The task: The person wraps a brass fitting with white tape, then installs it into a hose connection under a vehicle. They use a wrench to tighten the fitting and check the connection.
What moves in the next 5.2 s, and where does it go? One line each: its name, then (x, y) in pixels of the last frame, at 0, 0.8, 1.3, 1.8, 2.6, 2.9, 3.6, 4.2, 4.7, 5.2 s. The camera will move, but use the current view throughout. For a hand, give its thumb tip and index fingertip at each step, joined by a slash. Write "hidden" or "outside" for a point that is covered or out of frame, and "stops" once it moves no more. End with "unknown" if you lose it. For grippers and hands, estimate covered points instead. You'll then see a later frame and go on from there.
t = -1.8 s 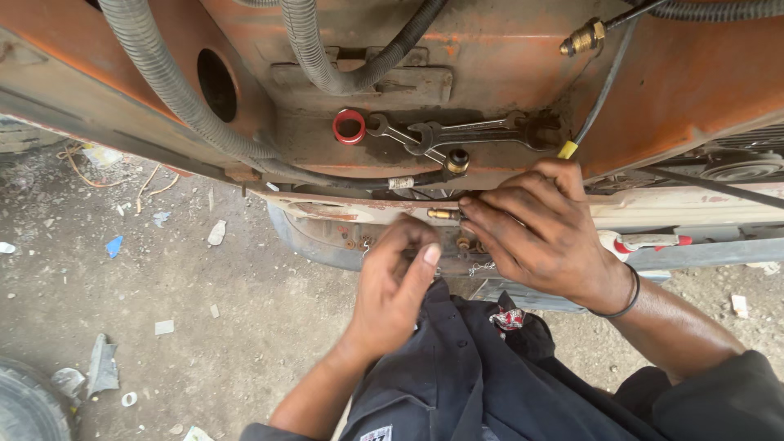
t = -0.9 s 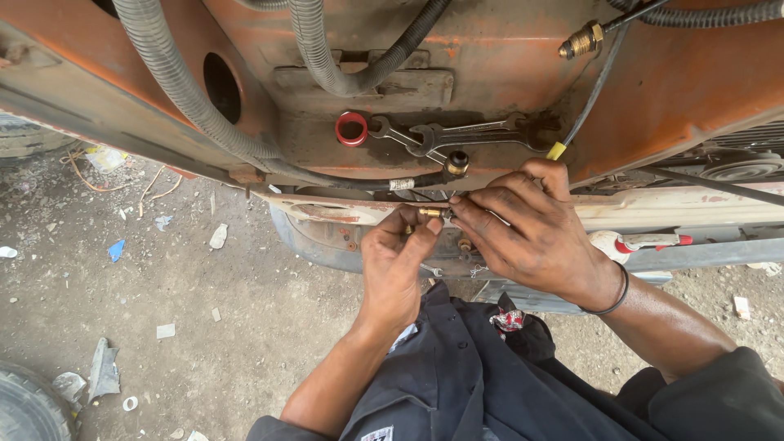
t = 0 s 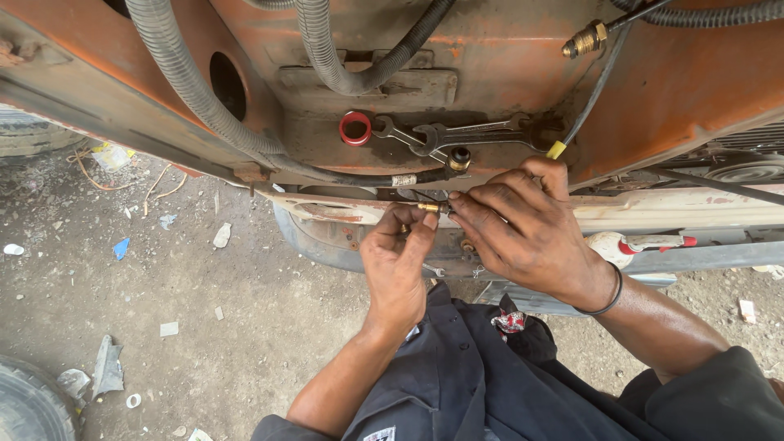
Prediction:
small brass threaded fitting: hidden (370, 224) hidden hidden hidden hidden (351, 253) (401, 300) (400, 288) (426, 265)
thin black hose with yellow label and brass tip: (556, 149) (558, 147) (554, 150) (555, 141) (547, 143) (546, 141) (464, 117) stops
left hand: (431, 219)/(430, 218) (434, 228)/(427, 200) (433, 215)/(430, 221) (421, 241)/(427, 240) (450, 223)/(443, 224) (397, 225)/(406, 235) (294, 241)/(358, 201) (320, 262)/(286, 219) (319, 296)/(252, 256) (220, 289)/(237, 249)
right hand: (463, 222)/(456, 200) (466, 222)/(459, 206) (482, 227)/(461, 217) (460, 217)/(458, 201) (461, 218)/(457, 199) (459, 223)/(456, 199) (420, 251)/(421, 227) (415, 310)/(407, 269) (415, 297)/(403, 271) (435, 279)/(425, 248)

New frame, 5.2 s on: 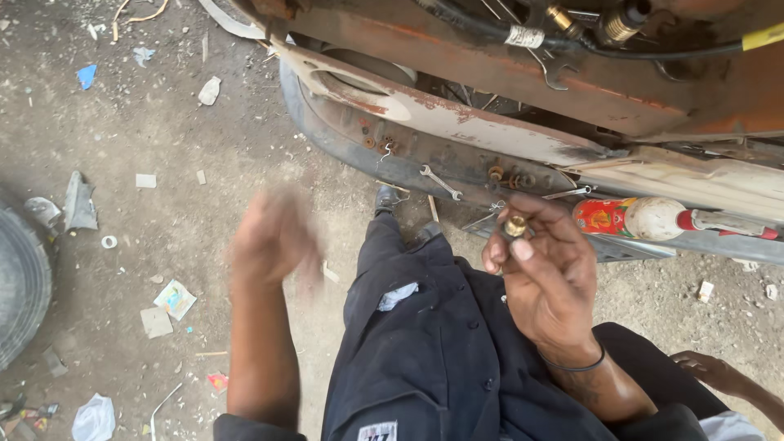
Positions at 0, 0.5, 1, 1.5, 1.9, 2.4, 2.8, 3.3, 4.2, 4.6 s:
small brass threaded fitting: (514, 228) (445, 244) (370, 234) (366, 229) (322, 205) hidden hidden hidden hidden (379, 220)
red spool of white tape: outside outside outside outside outside (427, 210) (425, 257) (427, 263) (446, 279) (466, 272)
left hand: (235, 190)/(268, 145) (441, 250)/(445, 222) (363, 235)/(368, 222) (355, 229)/(366, 217) (307, 205)/(322, 195) (376, 201)/(389, 193) (399, 238)/(410, 230) (380, 240)/(391, 246) (387, 258)/(389, 264) (368, 226)/(391, 207)
right hand: (523, 249)/(518, 207) (447, 258)/(457, 233) (565, 198)/(568, 191) (448, 110)/(455, 93) outside (435, 230)/(437, 218) (440, 275)/(437, 264) (436, 275)/(436, 275) (412, 274)/(414, 261) (431, 261)/(435, 252)

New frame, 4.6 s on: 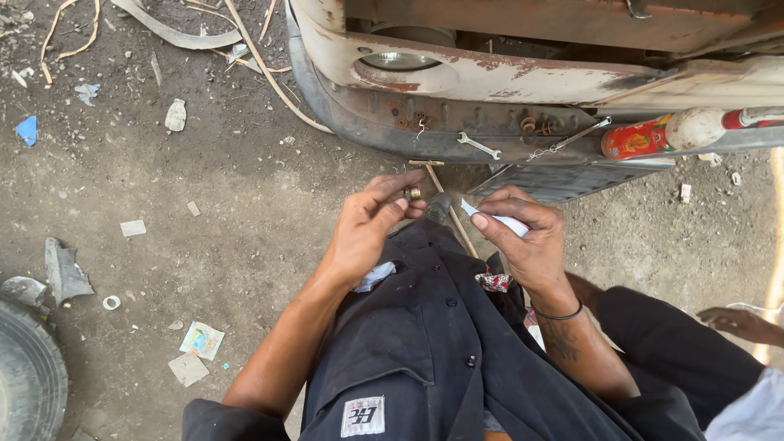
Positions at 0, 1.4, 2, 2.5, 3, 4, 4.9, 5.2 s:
small brass threaded fitting: (413, 194) (452, 233) (452, 227) (454, 236) (462, 239) (457, 196) (446, 176) (459, 190)
red spool of white tape: (511, 225) (504, 233) (500, 233) (502, 235) (510, 231) (461, 239) (446, 227) (472, 241)
left hand: (405, 201)/(420, 178) (444, 229)/(448, 215) (445, 223)/(446, 216) (448, 237)/(447, 230) (449, 235)/(455, 232) (444, 203)/(444, 196) (435, 188)/(432, 178) (451, 201)/(448, 190)
right hand: (474, 223)/(476, 212) (466, 232)/(469, 226) (462, 229)/(465, 222) (465, 237)/(465, 228) (475, 232)/(476, 225) (445, 231)/(453, 209) (438, 248)/(446, 239) (478, 256)/(466, 253)

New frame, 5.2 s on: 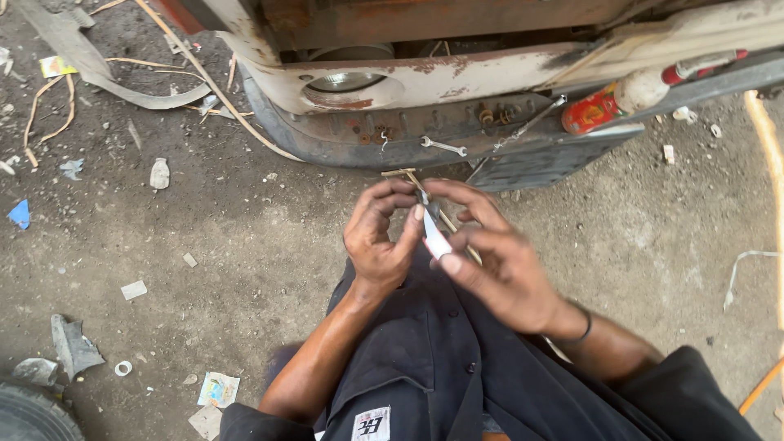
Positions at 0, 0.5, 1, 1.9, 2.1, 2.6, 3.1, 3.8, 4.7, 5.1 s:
small brass threaded fitting: (423, 197) (430, 212) (418, 201) (440, 203) (431, 201) (406, 181) (435, 202) (429, 202) (428, 194) (427, 203)
red spool of white tape: (439, 247) (442, 177) (435, 174) (444, 171) (438, 178) (426, 211) (458, 229) (436, 177) (445, 215) (437, 161)
left hand: (417, 209)/(412, 199) (418, 220)/(416, 208) (407, 207)/(411, 189) (437, 218)/(429, 194) (428, 212)/(420, 188) (402, 193)/(396, 172) (426, 215)/(428, 189) (421, 213)/(419, 189) (418, 208)/(422, 184) (418, 214)/(418, 189)
right hand: (445, 261)/(436, 259) (463, 176)/(431, 177) (430, 212)/(435, 188) (442, 206)/(445, 184) (436, 208)/(441, 190) (430, 231)/(429, 221) (468, 227)/(455, 239) (439, 214)/(432, 193) (461, 208)/(434, 211) (465, 171)/(429, 166)

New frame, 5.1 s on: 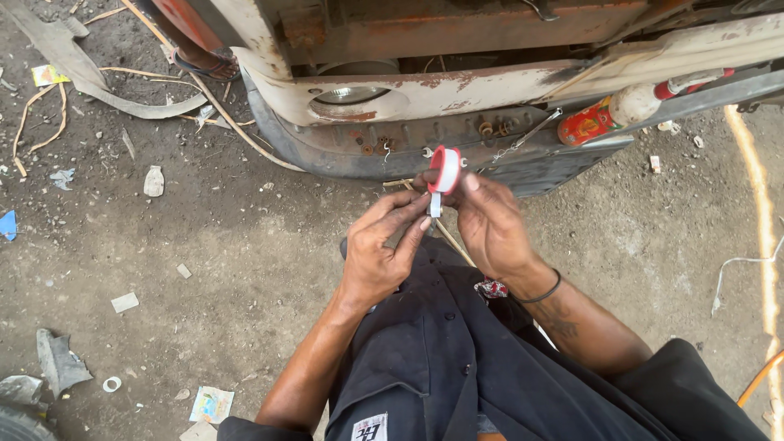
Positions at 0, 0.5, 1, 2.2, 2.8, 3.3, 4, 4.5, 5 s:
small brass threaded fitting: (435, 211) (413, 189) (428, 200) (427, 202) (431, 211) (412, 188) (412, 186) (441, 213) (423, 194)
red spool of white tape: (445, 170) (424, 205) (446, 228) (459, 233) (445, 185) (428, 203) (439, 227) (470, 193) (436, 177)
left hand: (427, 222)/(426, 197) (410, 203)/(404, 180) (420, 212)/(420, 191) (419, 215)/(422, 194) (423, 218)/(425, 196) (407, 201)/(402, 181) (406, 198)/(403, 179) (431, 224)/(435, 206) (419, 204)/(414, 184)
right hand: (473, 180)/(437, 175) (425, 225)/(421, 215) (455, 233)/(438, 241) (452, 236)/(435, 242) (443, 210)/(425, 197) (417, 230)/(414, 213) (429, 247)/(427, 243) (476, 172)/(447, 177) (427, 209)/(423, 191)

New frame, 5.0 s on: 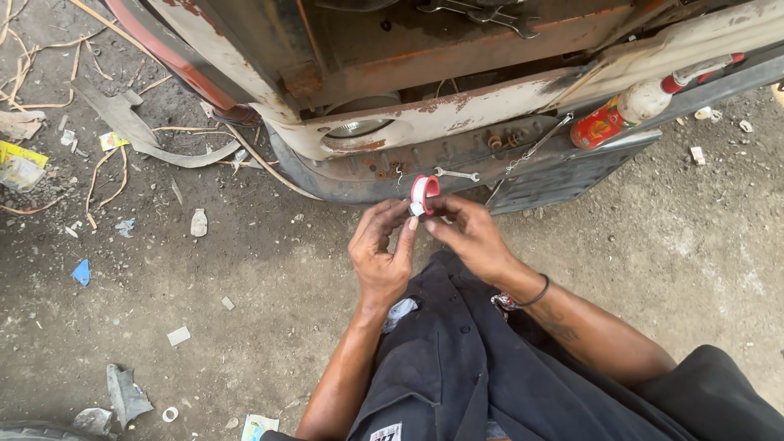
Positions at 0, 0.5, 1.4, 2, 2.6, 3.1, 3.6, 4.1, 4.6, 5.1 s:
small brass threaded fitting: (416, 209) (405, 200) (358, 211) (336, 216) (351, 169) (408, 164) (467, 164) (510, 140) (511, 148) (499, 166)
red spool of white tape: (425, 192) (415, 190) (381, 200) (399, 76) (387, 20) stops
left hand: (414, 220)/(407, 201) (405, 205)/(397, 194) (380, 212)/(374, 201) (334, 220)/(337, 213) (342, 183)/(348, 163) (401, 179)/(407, 161) (477, 174)/(470, 153) (516, 159)/(509, 126) (515, 162)/(482, 113) (498, 183)/(484, 157)
right hand: (426, 223)/(422, 206) (422, 199)/(425, 187) (388, 197)/(387, 189) (415, 102)/(414, 95) (386, 186)/(390, 169) (416, 178)/(424, 160) (477, 173)/(479, 151) (531, 132)/(498, 147) (525, 157)/(513, 132) (517, 172)/(502, 152)

